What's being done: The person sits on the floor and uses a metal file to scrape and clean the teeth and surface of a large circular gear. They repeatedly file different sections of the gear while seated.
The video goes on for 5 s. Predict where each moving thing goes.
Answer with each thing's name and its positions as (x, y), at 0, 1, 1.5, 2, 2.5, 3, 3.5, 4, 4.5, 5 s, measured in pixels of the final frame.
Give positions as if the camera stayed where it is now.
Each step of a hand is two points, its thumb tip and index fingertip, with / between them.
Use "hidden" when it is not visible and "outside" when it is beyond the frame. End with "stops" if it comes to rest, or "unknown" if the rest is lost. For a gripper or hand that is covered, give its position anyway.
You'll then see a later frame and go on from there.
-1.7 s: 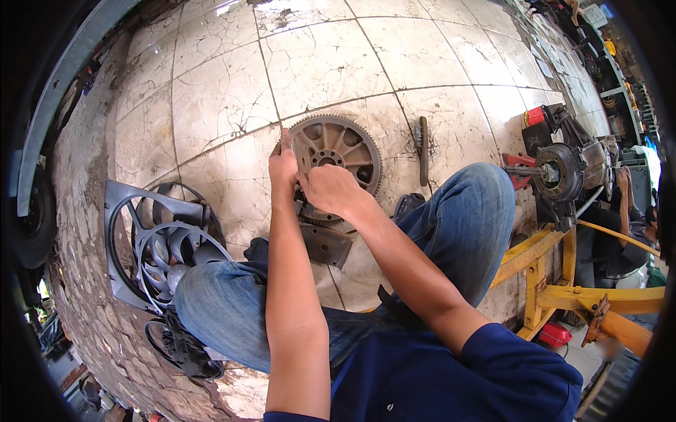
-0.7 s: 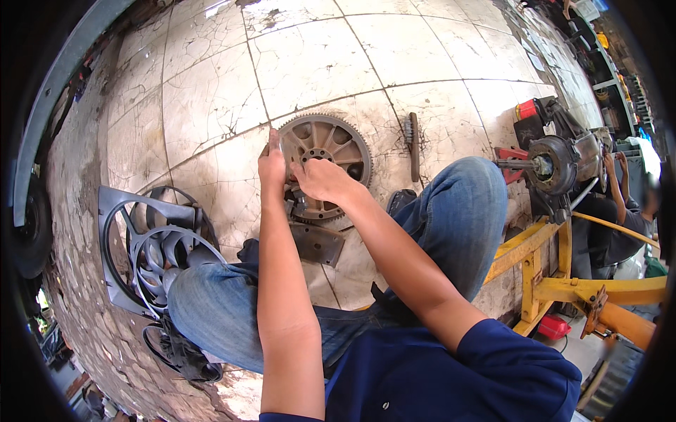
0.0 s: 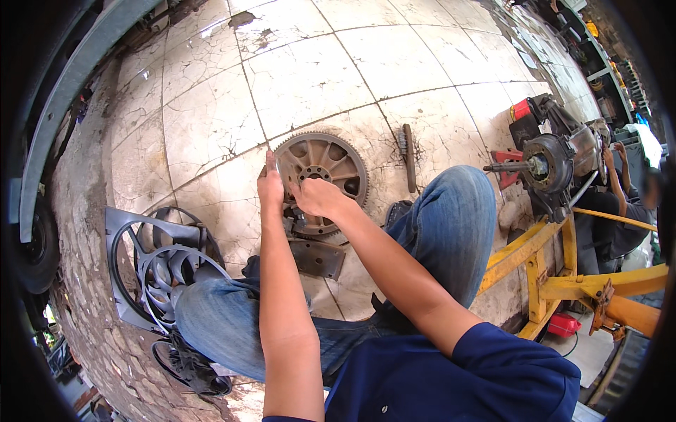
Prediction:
right hand: (293, 186)/(307, 200) (285, 188)/(305, 206) (286, 191)/(304, 207) (282, 197)/(300, 209) (282, 196)/(299, 210) (284, 194)/(300, 208) (283, 187)/(300, 204) stops

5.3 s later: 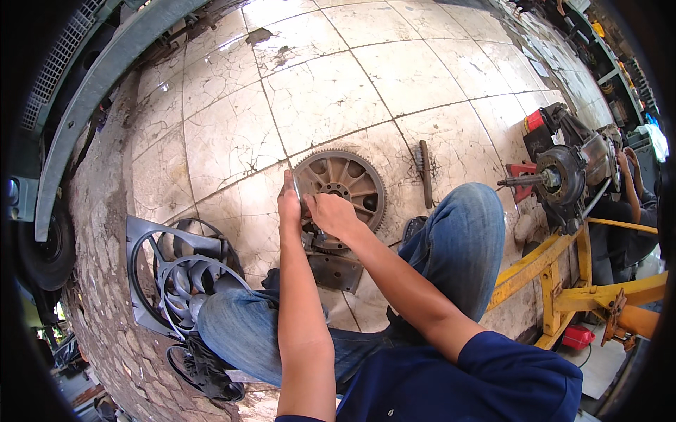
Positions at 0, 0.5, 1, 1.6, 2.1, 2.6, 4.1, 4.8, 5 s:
right hand: (307, 198)/(317, 210) (308, 199)/(318, 213) (300, 211)/(311, 218) (305, 212)/(318, 218) (305, 214)/(318, 221) (307, 207)/(320, 216) (314, 224)/(311, 195) (312, 226)/(321, 206) (314, 225)/(320, 209)

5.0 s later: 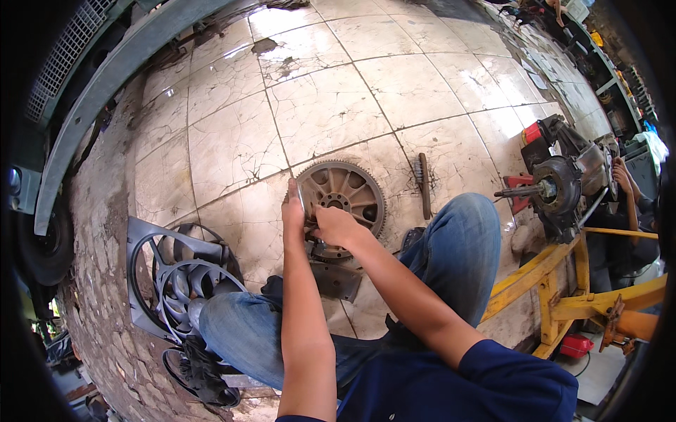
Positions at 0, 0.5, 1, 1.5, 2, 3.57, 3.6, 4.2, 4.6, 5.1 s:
right hand: (316, 233)/(322, 217) (318, 230)/(321, 228) (314, 233)/(321, 229) (315, 234)/(323, 230) (308, 222)/(322, 234) (311, 240)/(311, 201) (311, 239)/(311, 200) (314, 236)/(316, 202) (312, 231)/(316, 215) (310, 230)/(317, 215)

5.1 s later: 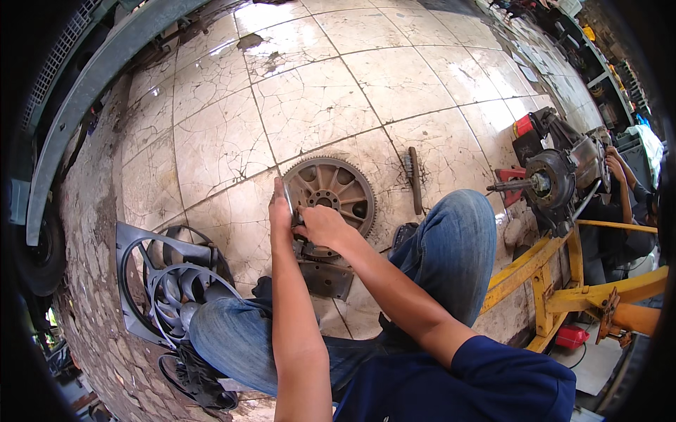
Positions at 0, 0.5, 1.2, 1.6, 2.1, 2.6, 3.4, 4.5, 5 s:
right hand: (298, 231)/(305, 215) (295, 230)/(306, 221) (295, 226)/(304, 220) (295, 226)/(303, 221) (297, 222)/(306, 220) (298, 220)/(305, 214) (296, 229)/(306, 218) (299, 243)/(303, 204) (309, 243)/(304, 206)

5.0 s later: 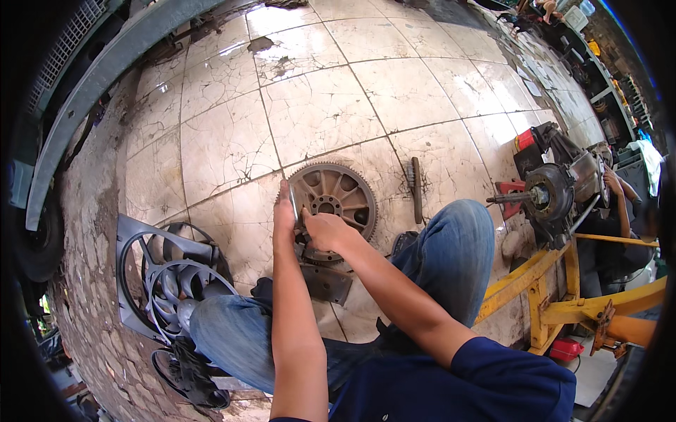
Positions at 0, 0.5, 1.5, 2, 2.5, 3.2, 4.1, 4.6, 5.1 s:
right hand: (311, 246)/(308, 209) (313, 234)/(310, 211) (304, 243)/(299, 206) (304, 243)/(304, 199) (304, 246)/(304, 203) (296, 235)/(298, 211) stops

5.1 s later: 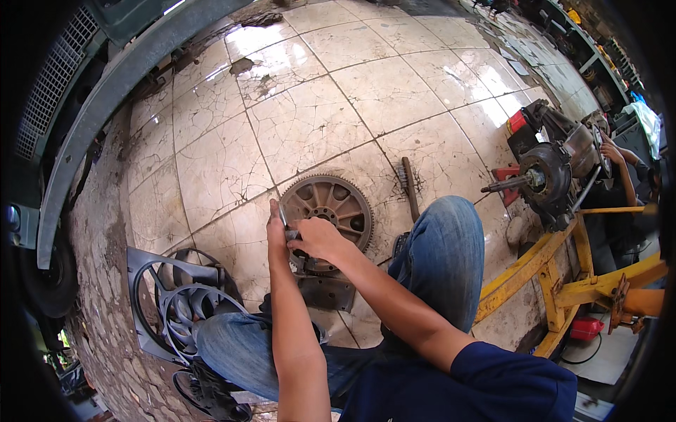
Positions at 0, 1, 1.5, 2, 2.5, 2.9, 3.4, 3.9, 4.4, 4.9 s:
right hand: (292, 246)/(300, 234) (292, 244)/(298, 229) (292, 242)/(299, 234) (291, 238)/(296, 234) (290, 246)/(295, 234) (292, 242)/(299, 231) (294, 245)/(300, 232) (293, 246)/(305, 235) (298, 258)/(316, 248) (299, 255)/(311, 247)

